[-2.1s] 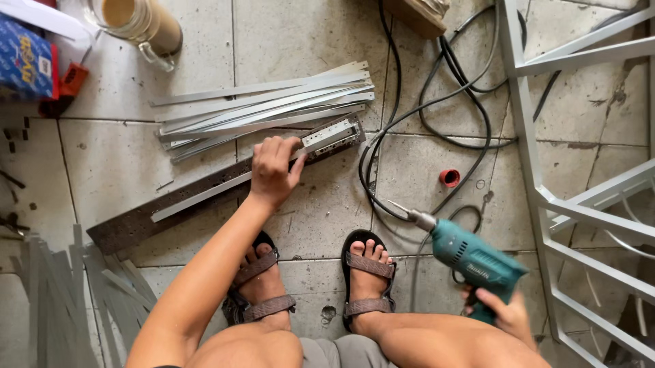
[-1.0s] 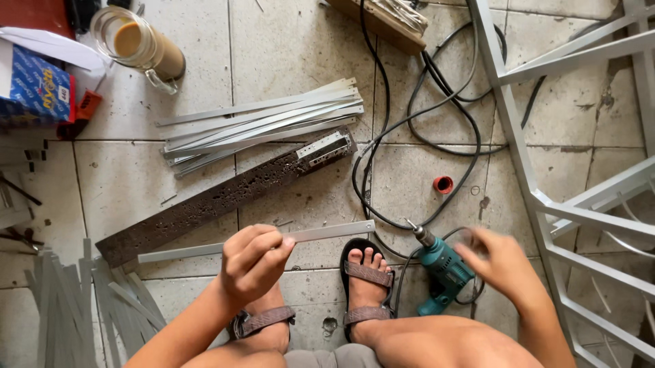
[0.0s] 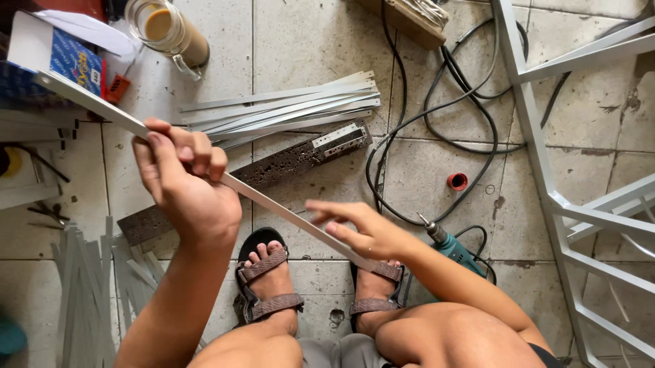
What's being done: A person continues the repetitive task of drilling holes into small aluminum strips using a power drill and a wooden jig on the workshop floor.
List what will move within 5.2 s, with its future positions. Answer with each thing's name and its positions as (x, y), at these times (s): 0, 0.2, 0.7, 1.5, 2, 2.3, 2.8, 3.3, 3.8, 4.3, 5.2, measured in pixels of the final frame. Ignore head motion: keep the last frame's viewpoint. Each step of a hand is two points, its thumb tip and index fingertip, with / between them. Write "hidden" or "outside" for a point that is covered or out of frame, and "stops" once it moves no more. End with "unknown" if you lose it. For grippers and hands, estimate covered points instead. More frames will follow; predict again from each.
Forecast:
thin stack of aluminum strips: (223, 179) (195, 181) (266, 232) (290, 260) (307, 240) (279, 243) (253, 216) (265, 179) stops
left hand: (150, 134)/(164, 127) (117, 155)/(125, 153) (324, 300)/(331, 293) (328, 231)/(335, 233) (326, 232)/(334, 230) (329, 222)/(331, 224) (301, 205)/(302, 196) (278, 178)/(276, 175) (274, 175)/(275, 171) (279, 174)/(278, 169) (309, 156)/(308, 156)
right hand: (327, 222)/(304, 199) (350, 212)/(329, 210) (347, 209)/(337, 210) (338, 218)/(340, 207) (335, 224)/(334, 219) (353, 203)/(343, 202) (363, 177)/(359, 174) (355, 137)/(354, 129) (368, 131)/(366, 121) (354, 131)/(351, 134) (352, 137)/(351, 130)

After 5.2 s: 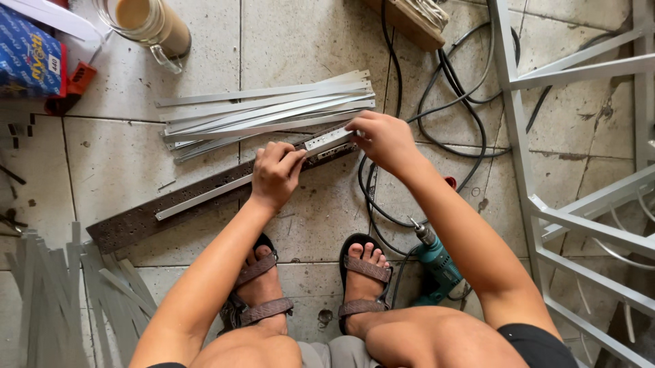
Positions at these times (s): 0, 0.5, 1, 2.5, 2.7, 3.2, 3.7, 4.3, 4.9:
teal power drill: (436, 263) (441, 265) (451, 254) (385, 157) (359, 149) (357, 149) (362, 150) (358, 154) (356, 155)
right hand: (351, 139)/(351, 131) (449, 297)/(466, 295) (454, 284)/(448, 274) (447, 193)/(425, 136) (424, 189)/(393, 129) (429, 200)/(397, 142) (435, 199)/(402, 144) stops

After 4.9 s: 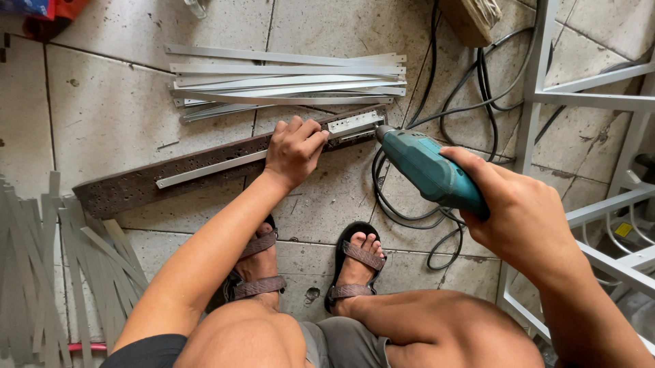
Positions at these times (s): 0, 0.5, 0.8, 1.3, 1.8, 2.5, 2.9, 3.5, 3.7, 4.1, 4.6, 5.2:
teal power drill: (430, 169) (430, 168) (429, 170) (434, 162) (436, 149) (447, 157) (496, 232) (433, 248) (436, 257) stops
thin stack of aluminum strips: (266, 154) (266, 155) (267, 155) (267, 152) (266, 154) (266, 153) (268, 151) (284, 193) (308, 224) (318, 237) (284, 233) (298, 79)
left hand: (323, 135)/(321, 139) (324, 136)/(322, 138) (325, 135)/(322, 138) (322, 134)/(321, 139) (321, 134)/(322, 139) (321, 136)/(320, 141) (320, 138)/(320, 133) (323, 189)/(325, 189) (337, 214)/(342, 220) (339, 231)/(339, 229) (327, 227)/(337, 211) (298, 89)/(304, 82)
right hand: (469, 214)/(449, 153) (468, 213)/(448, 153) (467, 212)/(447, 153) (469, 201)/(445, 142) (469, 187)/(445, 127) (483, 203)/(462, 135) (498, 266)/(518, 240) (431, 265)/(427, 262) (444, 263)/(450, 274) (390, 217)/(399, 204) (371, 200)/(365, 198) (432, 186)/(428, 173)

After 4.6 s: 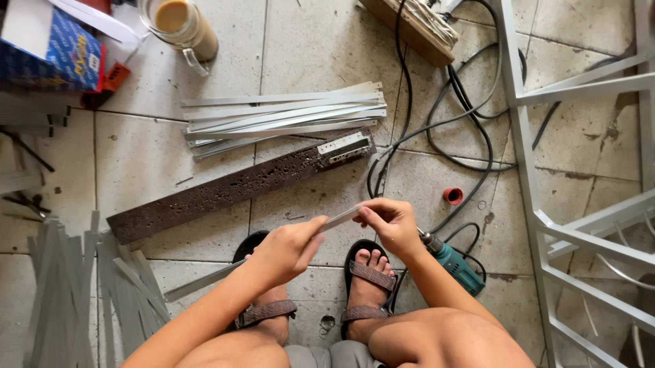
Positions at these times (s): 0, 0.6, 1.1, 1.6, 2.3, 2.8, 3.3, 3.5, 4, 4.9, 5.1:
thin stack of aluminum strips: (281, 246) (288, 113) (288, 113) (289, 118) stops
bunch of aluminum strips: hidden hidden hidden hidden (137, 333) (135, 331) (137, 315) (136, 314) (129, 312) (137, 278) (184, 205)
left hand: (319, 236)/(329, 221) (288, 121)/(293, 115) (287, 110)/(294, 112) (127, 278)/(102, 285) (140, 296)/(135, 297) (127, 291)/(126, 292) (146, 269)/(144, 283) (142, 273)/(139, 280) (128, 273)/(122, 273) (146, 259)/(162, 257) (205, 205)/(229, 205)
right hand: (361, 209)/(355, 207) (422, 192)/(417, 180) (409, 218)/(401, 213) (356, 257)/(348, 255) (354, 252)/(347, 251) (353, 251)/(345, 249) (354, 251)/(346, 248) (354, 250)/(346, 247) (354, 249)/(347, 246) (353, 244)/(346, 242) (335, 259)/(314, 212)

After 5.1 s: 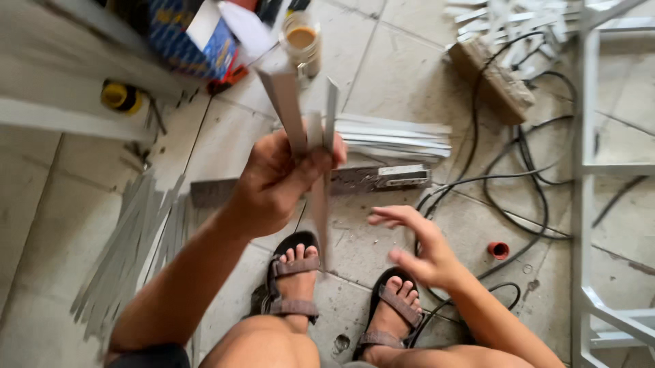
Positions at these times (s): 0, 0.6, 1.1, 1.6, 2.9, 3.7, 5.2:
bunch of aluminum strips: (311, 153) (352, 208) (384, 222) (392, 221) (355, 200) (395, 239) (377, 250)
left hand: (326, 157)/(341, 163) (344, 188)/(380, 174) (237, 179)/(246, 163) (188, 236)/(184, 235) (350, 190)/(372, 191) (399, 227)/(411, 234) (407, 236)/(409, 252)
right hand: (388, 253)/(376, 209) (386, 255)/(384, 275) (394, 252)/(397, 281) (403, 250)/(397, 273) (378, 257)/(374, 251) (447, 204)/(445, 171) (420, 229)/(420, 225)

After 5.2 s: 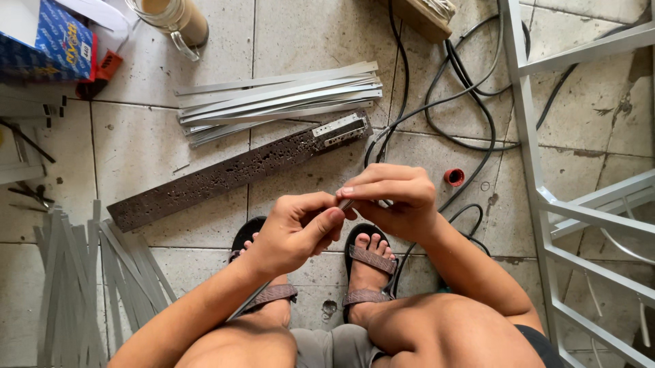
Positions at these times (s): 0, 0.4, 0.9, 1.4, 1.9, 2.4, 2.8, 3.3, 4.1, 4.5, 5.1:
bunch of aluminum strips: (307, 237) (332, 223) (332, 222) (325, 206) (332, 206) (334, 203) (327, 200) (330, 202) (320, 206) (335, 203) (340, 218)
left hand: (338, 210)/(346, 226) (348, 216)/(356, 233) (341, 212)/(349, 213) (337, 198)/(341, 194) (332, 193)/(340, 194) (331, 189)/(343, 197) (329, 188)/(337, 193) (332, 190)/(336, 188) (343, 192)/(340, 191) (343, 190)/(353, 203) (356, 220)/(359, 224)
right hand: (345, 201)/(342, 198) (351, 215)/(354, 210) (358, 204)/(362, 192) (348, 193)/(355, 169) (350, 185)/(356, 162) (357, 185)/(368, 176) (350, 185)/(356, 165) (360, 174)/(365, 158) (355, 177)/(358, 165) (353, 185)/(358, 160) (355, 209)/(355, 209)

